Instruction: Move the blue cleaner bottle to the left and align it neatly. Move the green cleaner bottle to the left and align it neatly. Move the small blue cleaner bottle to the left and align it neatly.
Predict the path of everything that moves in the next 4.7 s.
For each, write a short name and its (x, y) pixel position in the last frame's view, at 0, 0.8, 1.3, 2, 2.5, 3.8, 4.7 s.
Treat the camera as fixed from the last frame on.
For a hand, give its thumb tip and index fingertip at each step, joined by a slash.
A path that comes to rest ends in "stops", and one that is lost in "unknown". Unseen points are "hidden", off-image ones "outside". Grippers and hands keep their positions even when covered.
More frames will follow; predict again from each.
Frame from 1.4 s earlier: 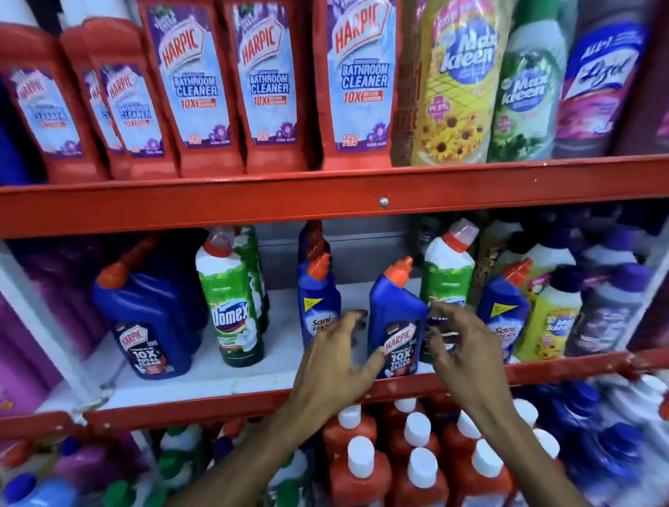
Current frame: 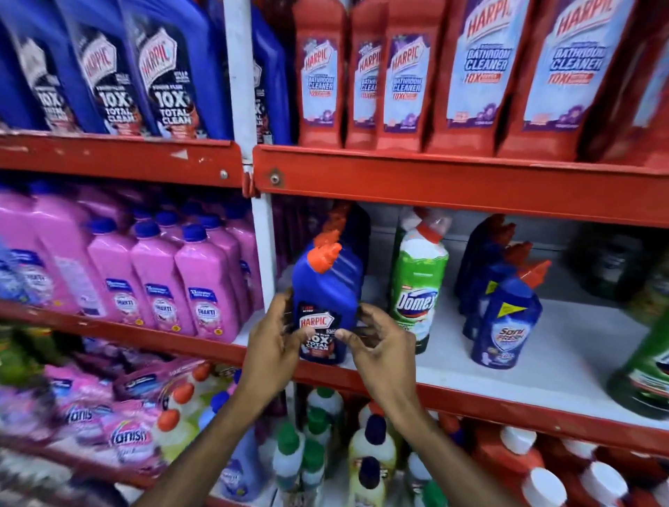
blue Harpic cleaner bottle: (323, 308) (307, 309) stops
green Domex cleaner bottle: (646, 371) (646, 371) (646, 371) (658, 336) (484, 303) (421, 307) (421, 307)
left hand: (309, 326)/(302, 290) (421, 348)/(423, 290) (601, 383)/(614, 325) (668, 369)/(647, 330) (477, 329)/(461, 284) (569, 383)/(568, 318) outside
right hand: (336, 333)/(347, 306) (491, 361)/(499, 297) outside outside (517, 331)/(535, 288) (602, 384)/(623, 322) outside

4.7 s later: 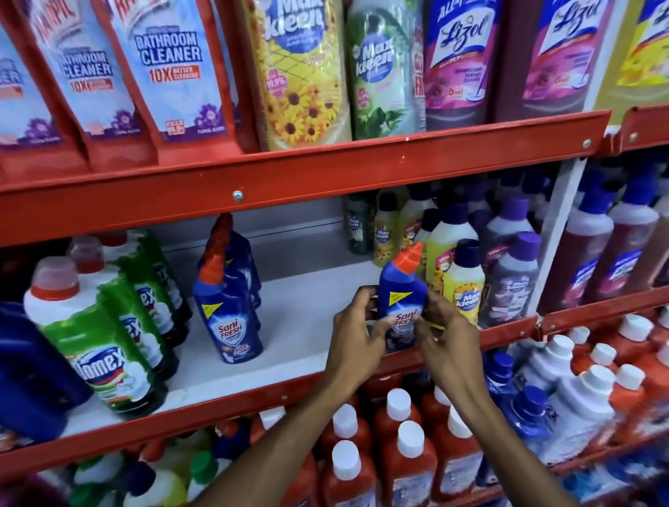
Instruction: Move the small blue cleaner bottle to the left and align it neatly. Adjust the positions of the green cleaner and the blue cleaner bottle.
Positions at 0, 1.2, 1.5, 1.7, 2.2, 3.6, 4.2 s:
blue Harpic cleaner bottle: (19, 395) (19, 395) (19, 395) (19, 395) (19, 395) (19, 395) (13, 381)
small blue Sani Fresh bottle: (401, 299) (224, 338) (230, 336) (231, 334) (224, 336) stops
left hand: (392, 317)/(385, 293) (201, 343)/(192, 323) (194, 340)/(230, 327) (194, 339)/(231, 329) (193, 350)/(188, 323) (69, 399)/(93, 362) outside
right hand: (419, 321)/(416, 288) (257, 337)/(264, 308) (254, 340)/(246, 320) (254, 342)/(246, 321) (262, 339)/(259, 309) (151, 370)/(156, 338) (25, 399)/(65, 363)

